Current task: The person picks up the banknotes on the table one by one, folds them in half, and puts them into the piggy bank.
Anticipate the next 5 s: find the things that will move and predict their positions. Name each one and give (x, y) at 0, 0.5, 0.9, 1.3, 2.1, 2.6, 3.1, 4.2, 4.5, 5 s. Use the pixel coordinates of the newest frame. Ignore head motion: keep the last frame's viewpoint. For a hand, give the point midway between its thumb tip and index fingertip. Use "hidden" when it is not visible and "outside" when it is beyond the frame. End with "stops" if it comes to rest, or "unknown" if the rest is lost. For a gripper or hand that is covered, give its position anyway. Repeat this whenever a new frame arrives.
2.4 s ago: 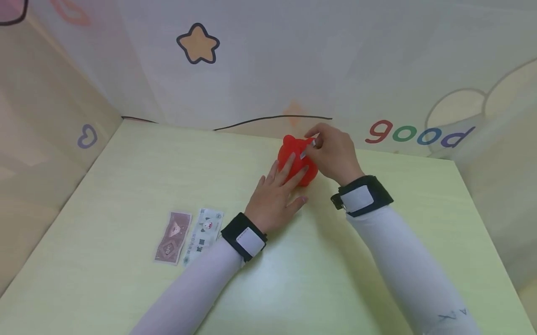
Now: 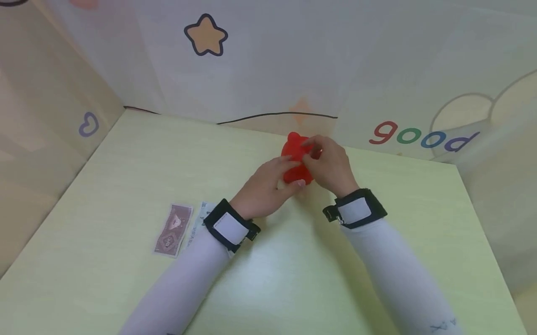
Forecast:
light blue banknote: (200, 221) (200, 221) (200, 221) (200, 221) (265, 221) (302, 191) (322, 181) (323, 169) stops
left hand: (303, 175) (247, 187) (217, 201) (218, 207) (256, 192) (287, 176) (305, 172) (302, 163) (301, 163) (299, 159)
right hand: (305, 154) (275, 190) (243, 208) (238, 210) (264, 205) (300, 180) (320, 169) (326, 163) stops

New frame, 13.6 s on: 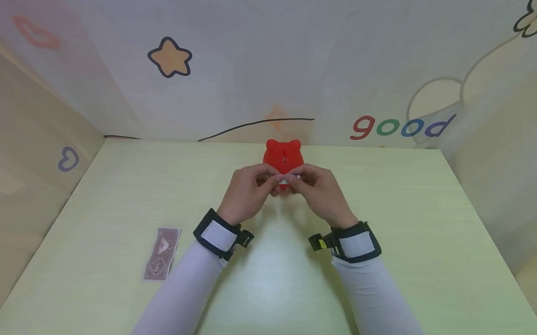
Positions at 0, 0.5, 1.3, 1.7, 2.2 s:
light blue banknote: (284, 180) (285, 181) (286, 177) (310, 161) (313, 164)
left hand: (285, 180) (287, 181) (288, 176) (295, 177) (297, 181)
right hand: (288, 178) (289, 179) (293, 174) (314, 161) (314, 162)

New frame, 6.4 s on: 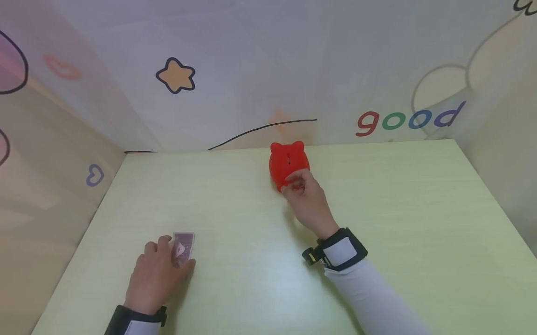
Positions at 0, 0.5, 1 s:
purple-brown banknote: (180, 252) (204, 235) (259, 195)
left hand: (189, 246) (208, 227) (262, 193)
right hand: (288, 185) (260, 216) (265, 199)

